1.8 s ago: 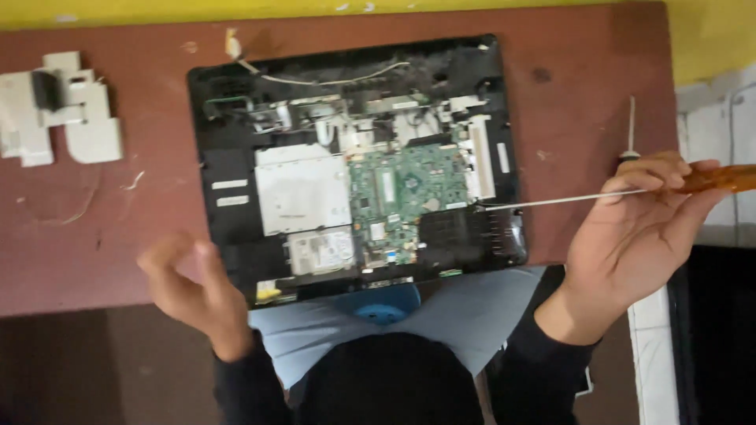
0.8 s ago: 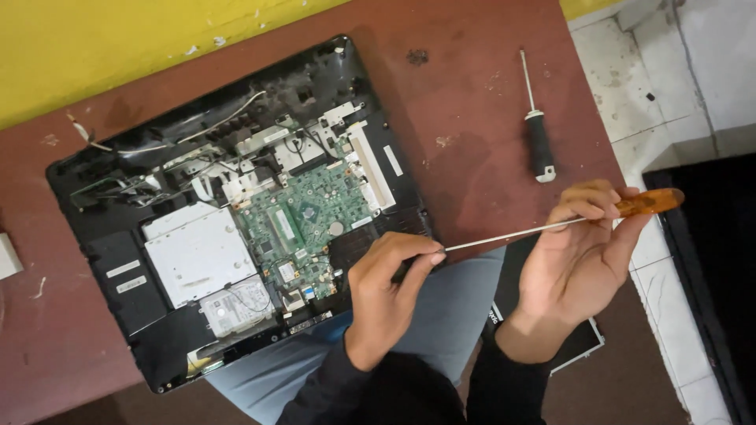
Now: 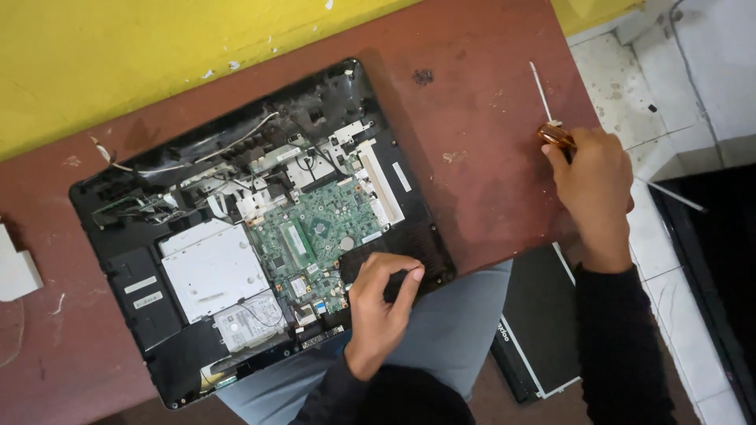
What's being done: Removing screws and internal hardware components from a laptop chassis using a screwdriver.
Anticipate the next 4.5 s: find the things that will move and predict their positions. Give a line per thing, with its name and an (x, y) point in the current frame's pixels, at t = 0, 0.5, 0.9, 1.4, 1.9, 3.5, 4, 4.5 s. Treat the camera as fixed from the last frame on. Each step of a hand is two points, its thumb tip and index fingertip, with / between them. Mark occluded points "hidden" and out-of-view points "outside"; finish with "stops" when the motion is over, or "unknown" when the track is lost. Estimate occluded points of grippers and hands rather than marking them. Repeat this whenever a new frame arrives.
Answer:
orange-handled screwdriver: (565, 143) (495, 107) (487, 96) (510, 124) (555, 140) hidden hidden (196, 325)
black-and-white-handled screwdriver: (554, 123) (483, 100) (476, 89) stops
left hand: (418, 270)/(418, 269) (415, 270)/(414, 269) (415, 273)/(416, 272) (422, 269)/(421, 270) (461, 212)/(462, 214) unknown
right hand: (550, 147)/(569, 149) (514, 94)/(496, 90) (508, 89)/(483, 77) (525, 108)/(499, 88) (568, 139)/(552, 116) unknown

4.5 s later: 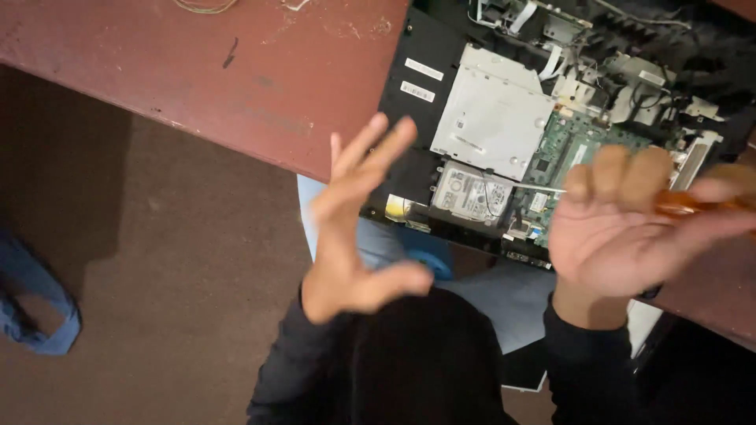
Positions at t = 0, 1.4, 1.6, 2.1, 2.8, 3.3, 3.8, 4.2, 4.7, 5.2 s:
orange-handled screwdriver: (673, 204) (584, 186) (585, 190) (514, 215) (501, 214) (484, 237) (520, 248) (521, 272) (528, 250) (525, 240)
left hand: (429, 280)/(388, 173) (382, 144)/(401, 123) (382, 143)/(402, 123) (382, 146)/(401, 126) stops
right hand: (741, 227)/(706, 192) (606, 189)/(574, 182) (601, 194)/(570, 186) (533, 244)/(483, 205) (491, 225)/(530, 212) (474, 247)/(490, 245) (563, 260)/(517, 231) (542, 299)/(519, 261) (565, 238)/(496, 242) (556, 251)/(481, 239)

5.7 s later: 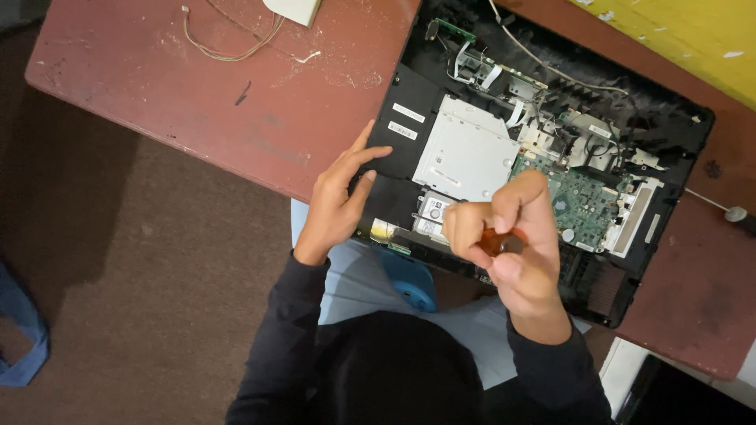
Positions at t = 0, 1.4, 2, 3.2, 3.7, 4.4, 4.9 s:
orange-handled screwdriver: (491, 241) (482, 238) (491, 242) (487, 245) (498, 242) (490, 234) (513, 215)
right hand: (495, 258)/(501, 230) (527, 233)/(439, 222) (526, 241)/(459, 242) (512, 261)/(473, 239) (523, 266)/(503, 224) (508, 249)/(495, 223) (553, 207)/(523, 206)

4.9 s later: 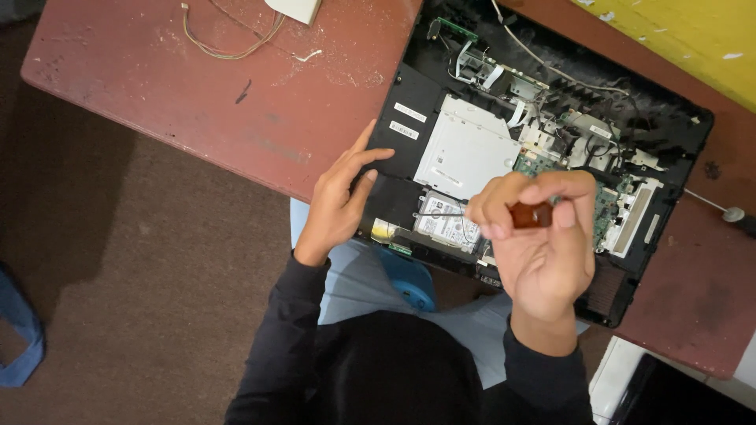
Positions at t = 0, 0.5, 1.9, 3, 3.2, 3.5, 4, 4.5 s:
orange-handled screwdriver: (520, 215) (491, 238) (486, 255) (490, 263) (484, 271) (481, 273) (498, 270) (491, 260)
right hand: (559, 208)/(529, 206) (521, 240)/(464, 236) (521, 271)/(457, 254) (541, 267)/(481, 249) (526, 314)/(490, 258) (515, 291)/(465, 264) (579, 326)/(494, 256) (520, 290)/(486, 234)

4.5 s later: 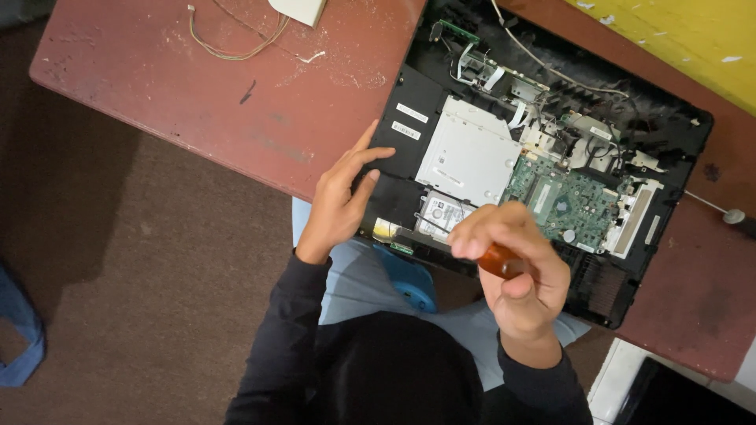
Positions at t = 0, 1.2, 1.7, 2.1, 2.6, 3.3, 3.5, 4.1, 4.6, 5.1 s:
orange-handled screwdriver: (491, 257) (500, 272) (502, 261) (503, 259) (489, 252) (489, 262) (492, 257) (511, 249) (518, 248) (567, 238)
right hand: (521, 286)/(486, 232) (515, 305)/(506, 262) (555, 281)/(508, 250) (498, 286)/(512, 256) (506, 289)/(496, 268) (451, 293)/(526, 278) (464, 263)/(523, 260) (484, 256)/(565, 248) (490, 257)/(583, 247) (548, 236)/(655, 242)

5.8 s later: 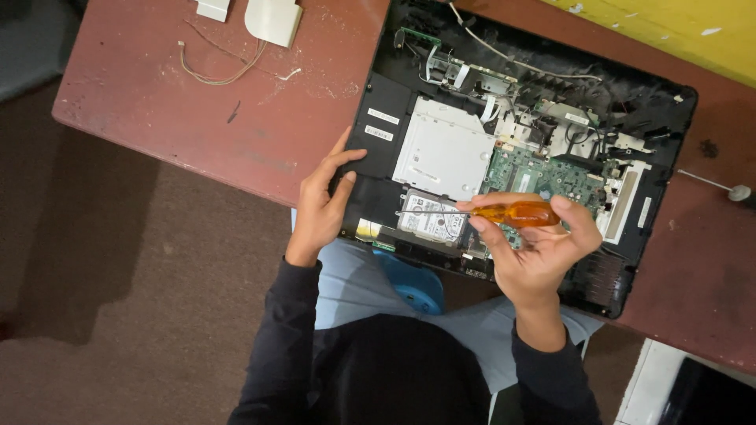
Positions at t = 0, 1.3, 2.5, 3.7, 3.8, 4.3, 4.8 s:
orange-handled screwdriver: (490, 213) (655, 260) (728, 338) (713, 336) (709, 334) (725, 331) (749, 333)
left hand: (353, 172)/(364, 156) (472, 258)/(471, 227) (737, 247)/(743, 244) (711, 219)/(712, 226) (714, 218)/(711, 226) (734, 228)/(754, 233) (535, 187)/(553, 181)
right hand: (475, 218)/(548, 203) (683, 263)/(747, 261) (753, 342)/outside (728, 343)/outside (730, 342)/outside (746, 336)/outside outside

